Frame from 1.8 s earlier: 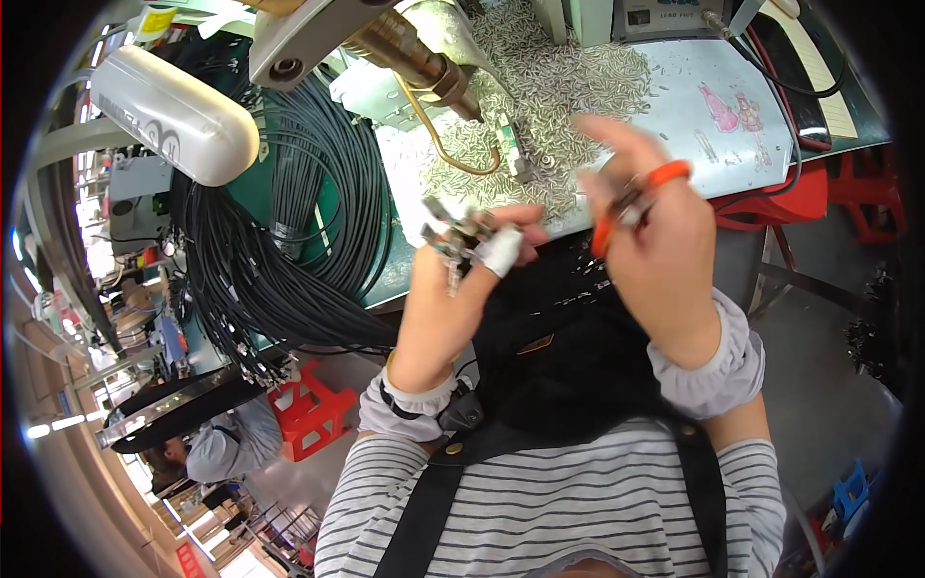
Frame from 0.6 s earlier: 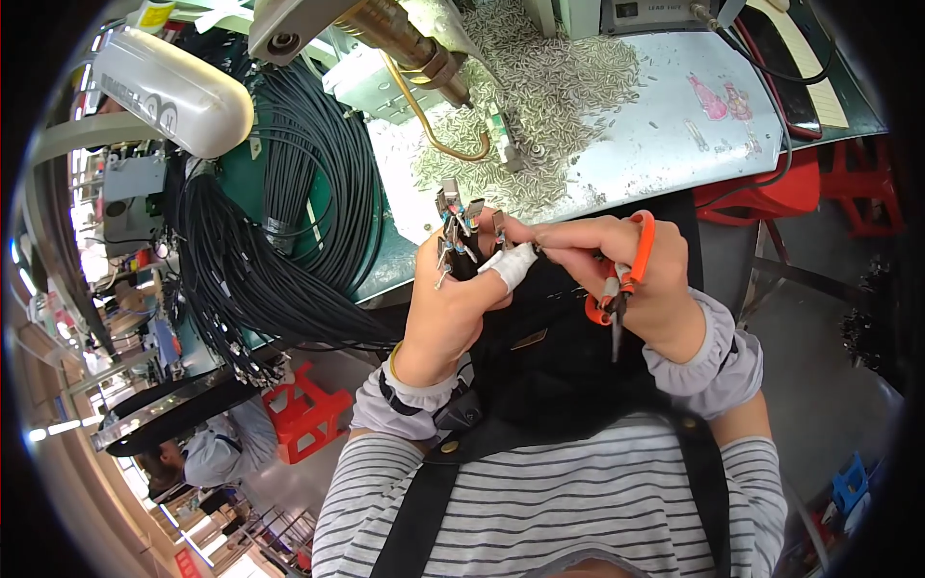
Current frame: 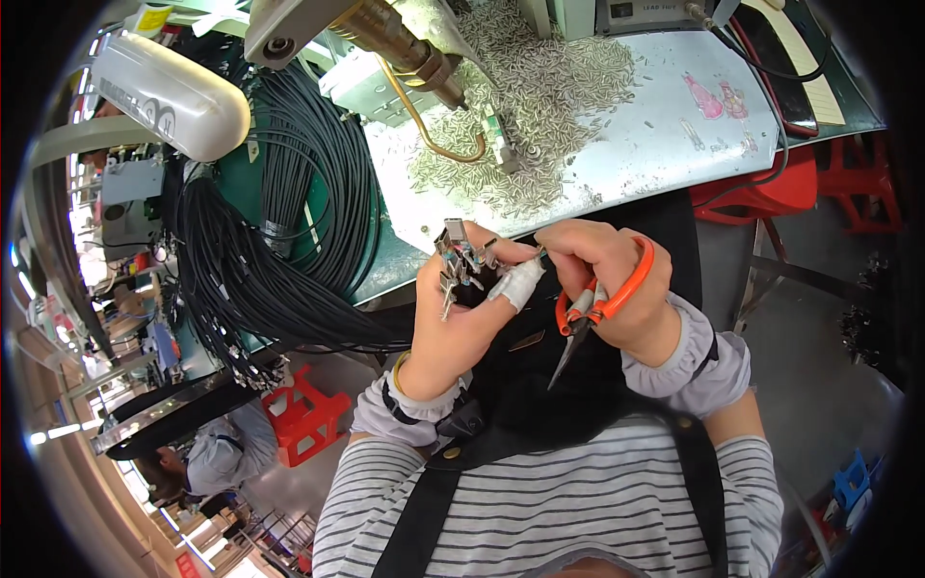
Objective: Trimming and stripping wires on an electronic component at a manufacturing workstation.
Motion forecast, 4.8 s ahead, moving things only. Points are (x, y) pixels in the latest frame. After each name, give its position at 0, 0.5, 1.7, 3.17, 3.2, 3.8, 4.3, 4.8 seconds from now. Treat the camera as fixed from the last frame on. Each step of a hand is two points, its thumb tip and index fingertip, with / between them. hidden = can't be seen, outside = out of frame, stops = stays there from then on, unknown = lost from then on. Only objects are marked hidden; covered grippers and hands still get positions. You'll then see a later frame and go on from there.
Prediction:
orange-handled scissors: (593, 303) (574, 274) (530, 114) (662, 226) (663, 232) (566, 309) (586, 313) (577, 290)
bunch of black cables with metal connectors: (461, 263) (431, 251) (411, 158) (426, 248) (430, 246) (444, 234) (433, 239) (433, 253)
black cable with metal connector: (541, 256) (522, 236) (485, 139) (588, 191) (593, 194) hidden hidden hidden
left hand: (532, 270)/(521, 243) (508, 261)/(492, 237) (456, 147)/(452, 136) (483, 241)/(484, 210) (490, 245)/(496, 217) (497, 259)/(490, 219) (496, 259)/(502, 240) (511, 265)/(500, 237)
right hand: (558, 269)/(555, 248) (555, 279)/(582, 269) (500, 127)/(508, 129) (575, 194)/(553, 201) (577, 195)/(559, 195) (550, 240)/(527, 227) (547, 256)/(538, 236) (541, 236)/(547, 226)

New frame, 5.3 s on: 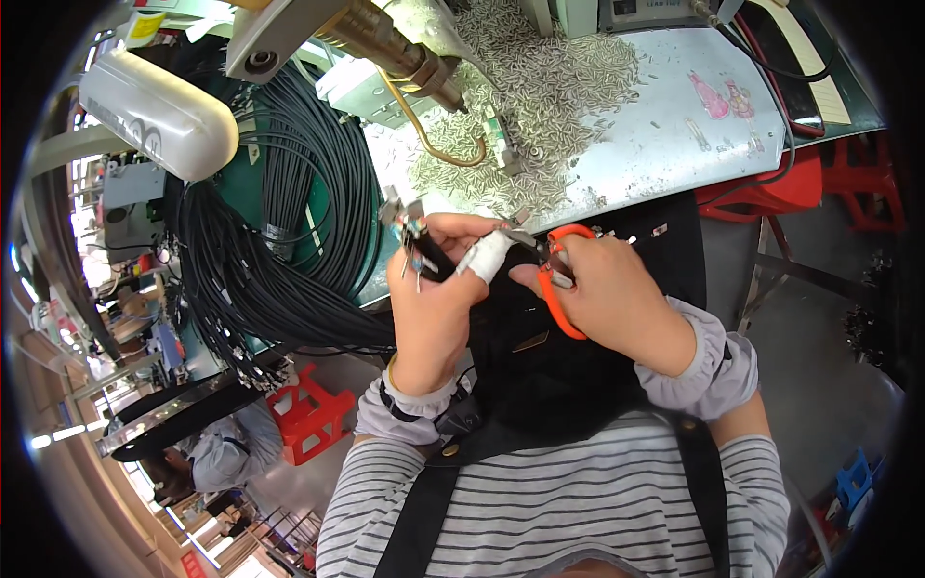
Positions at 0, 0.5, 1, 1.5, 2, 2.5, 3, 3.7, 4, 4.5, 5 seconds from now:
orange-handled scissors: (555, 266) (539, 115) (532, 115) (584, 159) (597, 242) (609, 240) (613, 248) (560, 269) (585, 253) (535, 112) (535, 115)
bunch of black cables with metal connectors: (418, 241) (408, 150) (409, 155) (399, 197) (434, 235) (430, 265) (455, 294) (415, 258) (418, 190) (408, 149) (407, 151)
black cable with metal connector: (516, 221) (487, 137) (486, 141) (514, 168) hidden hidden hidden hidden hidden hidden hidden
black cable with metal connector: hidden hidden hidden hidden (521, 216) (510, 218) (519, 236) (518, 226) (499, 164) (485, 137) (486, 138)
left hand: (493, 240)/(483, 221) (463, 146)/(461, 137) (459, 151)/(447, 143) (478, 193)/(475, 179) (501, 250)/(500, 229) (501, 249)/(489, 221) (512, 270)/(497, 248) (503, 256)/(490, 229) (473, 189)/(472, 175) (458, 148)/(456, 139) (459, 150)/(457, 143)
right hand: (538, 268)/(566, 267) (511, 126)/(517, 137) (506, 128)/(510, 135) (527, 167)/(533, 168) (544, 224)/(527, 201) (532, 257)/(532, 230) (536, 248)/(540, 234) (539, 278)/(566, 271) (546, 250)/(563, 253) (501, 128)/(507, 137) (503, 131)/(511, 132)

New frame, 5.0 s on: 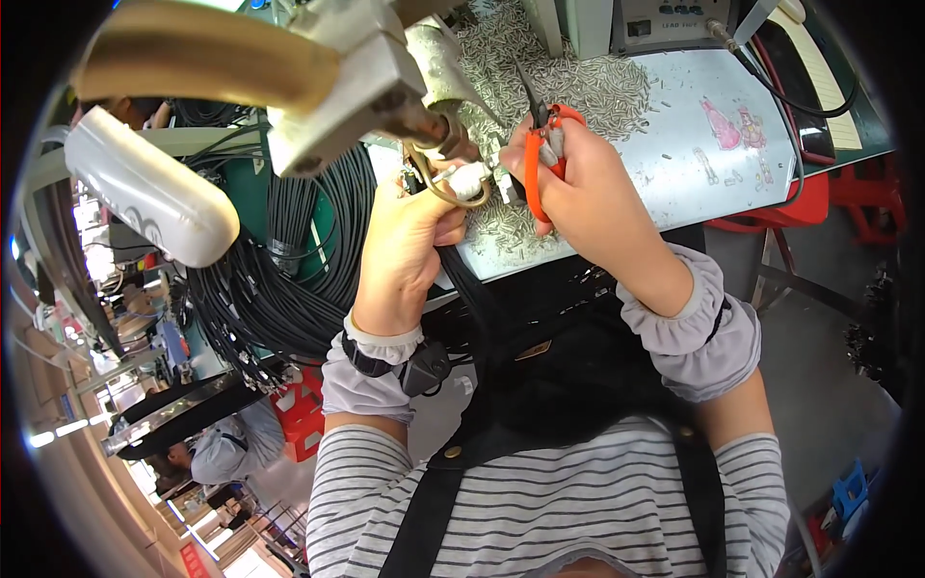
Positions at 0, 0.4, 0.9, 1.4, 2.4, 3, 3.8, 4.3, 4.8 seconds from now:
orange-handled scissors: (543, 142) (614, 193) (570, 346) (597, 342) (560, 288) (544, 143) (589, 182) (600, 264) (600, 286)
bunch of black cables with metal connectors: (412, 176) (407, 240) (443, 287) (440, 291) (426, 270) (415, 175) (413, 216) (440, 279) (448, 303)
black cable with metal connector: (493, 165) (535, 198) hidden hidden hidden hidden hidden hidden hidden
black cable with metal connector: hidden hidden (511, 267) (526, 270) (512, 249) (492, 163) (517, 189) hidden hidden
left hand: (465, 177)/(463, 168) (477, 239)/(487, 212) (508, 290)/(513, 246) (508, 296)/(510, 259) (497, 270)/(487, 242) (468, 176)/(463, 163) (476, 221)/(481, 194) (508, 278)/(502, 257) (505, 278)/(492, 255)
right hand: (510, 158)/(518, 157) (560, 190)/(557, 181) (552, 246)/(546, 228) (555, 277)/(551, 262) (537, 293)/(570, 292) (509, 157)/(520, 158) (540, 186)/(544, 176) (539, 255)/(536, 230) (535, 272)/(534, 253)

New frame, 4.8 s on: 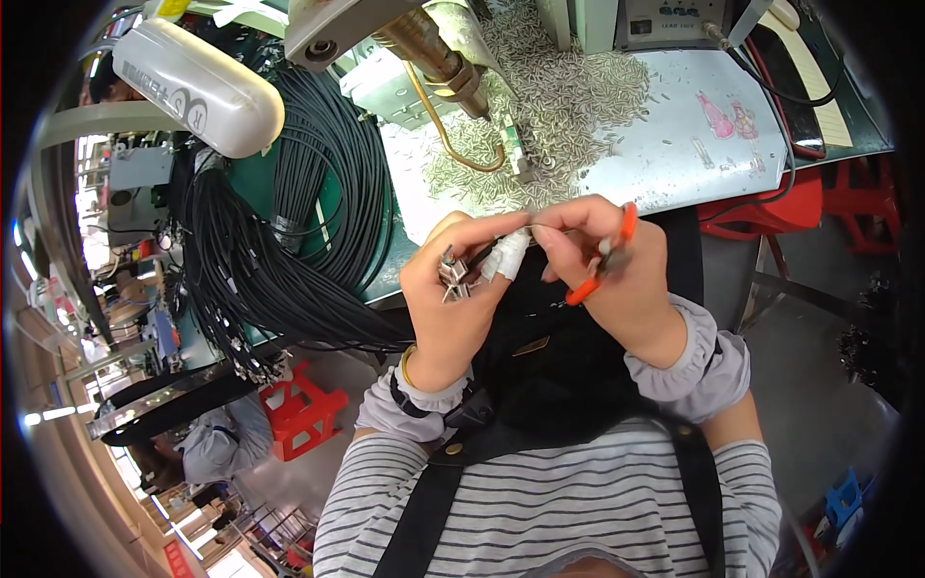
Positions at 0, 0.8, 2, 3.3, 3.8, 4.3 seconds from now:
orange-handled scissors: (607, 257) (573, 269) (548, 123) (597, 312) (582, 302) (620, 258)
bunch of black cables with metal connectors: (457, 273) (435, 264) (423, 159) (455, 272) (471, 280) (446, 263)
black cable with metal connector: (529, 225) (526, 222) (502, 147) hidden hidden hidden
left hand: (513, 251)/(502, 226) (510, 254)/(497, 226) (479, 151)/(463, 149) (517, 254)/(510, 231) stops
right hand: (544, 243)/(543, 224) (539, 282)/(571, 273) (519, 139)/(519, 142) (563, 242)/(563, 222) (555, 251)/(557, 241) (552, 244)/(557, 245)

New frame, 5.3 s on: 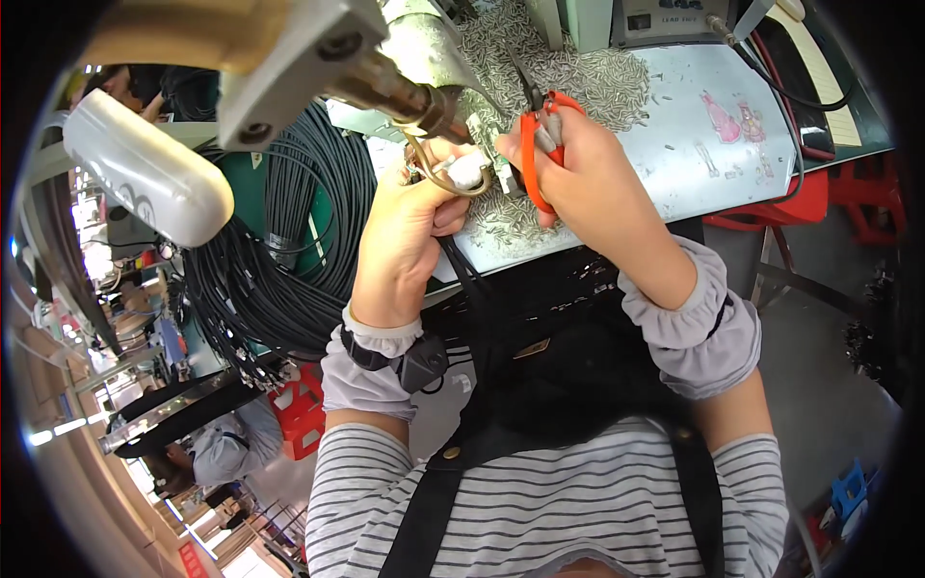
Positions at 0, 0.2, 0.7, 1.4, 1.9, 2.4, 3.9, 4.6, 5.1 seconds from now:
orange-handled scissors: (542, 133) (540, 130) (550, 142) (595, 244) (591, 332) (592, 328) (562, 152) (543, 135) (600, 204)
bunch of black cables with metal connectors: (413, 171) (408, 169) (409, 181) (501, 281) (469, 273) (446, 277) (408, 172) (412, 170) (415, 243)
black cable with metal connector: hidden hidden hidden (535, 245) (528, 256) (534, 262) (497, 151) (492, 156) (511, 231)
left hand: (467, 168)/(464, 153) (464, 168)/(461, 157) (471, 179)/(466, 162) (523, 278)/(536, 246) (516, 271)/(518, 248) (522, 273)/(519, 258) (470, 169)/(466, 160) (468, 169)/(462, 159) (488, 250)/(488, 225)
right hand: (515, 144)/(518, 151) (508, 144)/(510, 152) (513, 154)/(518, 152) (552, 248)/(554, 230) (561, 261)/(552, 245) (562, 272)/(561, 257) (531, 168)/(549, 175) (506, 151)/(517, 150) (531, 221)/(533, 231)

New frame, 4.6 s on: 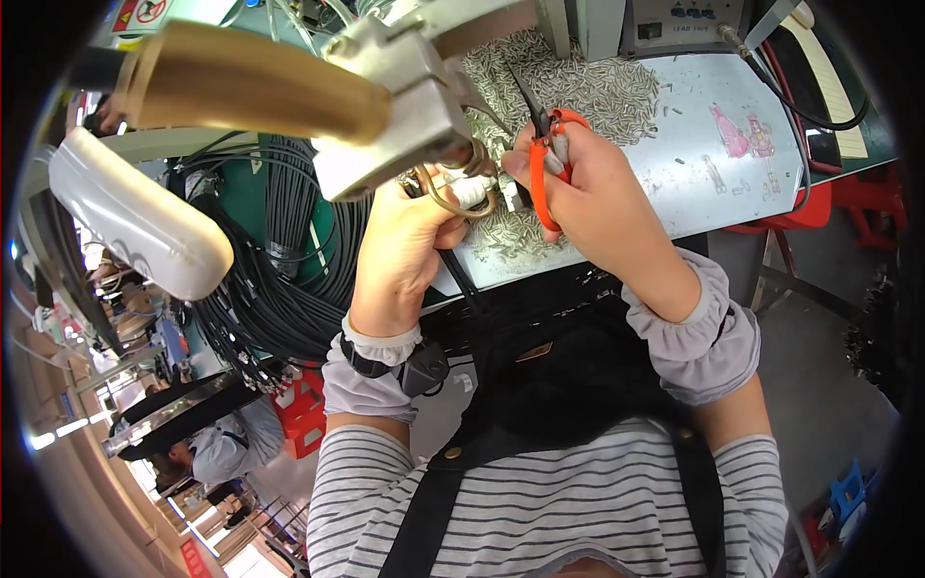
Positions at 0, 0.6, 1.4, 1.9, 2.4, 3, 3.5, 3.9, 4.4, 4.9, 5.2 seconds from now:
orange-handled scissors: (548, 147) (605, 225) (545, 144) (544, 146) (545, 149) (633, 227) (580, 347) (591, 349) (589, 334) (600, 305) (593, 312)
bunch of black cables with metal connectors: (413, 184) (417, 260) (413, 178) (416, 188) (415, 185) (435, 263) (460, 299) (447, 299) (465, 317) (457, 319) (438, 313)
black cable with metal connector: (496, 169) (514, 250) (496, 168) (495, 171) (497, 174) (566, 212) hidden hidden hidden hidden hidden
left hand: (471, 182)/(465, 171) (491, 268)/(491, 242) (471, 175)/(471, 163) (474, 181)/(467, 176) (474, 183)/(466, 180) (486, 256)/(503, 224) (512, 300)/(519, 280) (523, 299)/(517, 270) (525, 304)/(511, 285) (526, 300)/(511, 271) (517, 303)/(502, 274)
right hand: (510, 165)/(521, 162) (535, 242)/(536, 250) (511, 156)/(526, 159) (512, 160)/(526, 162) (520, 163)/(524, 158) (583, 217)/(589, 203) (567, 273)/(552, 270) (563, 298)/(553, 281) (554, 281)/(554, 275) (547, 301)/(553, 283) (543, 309)/(567, 305)

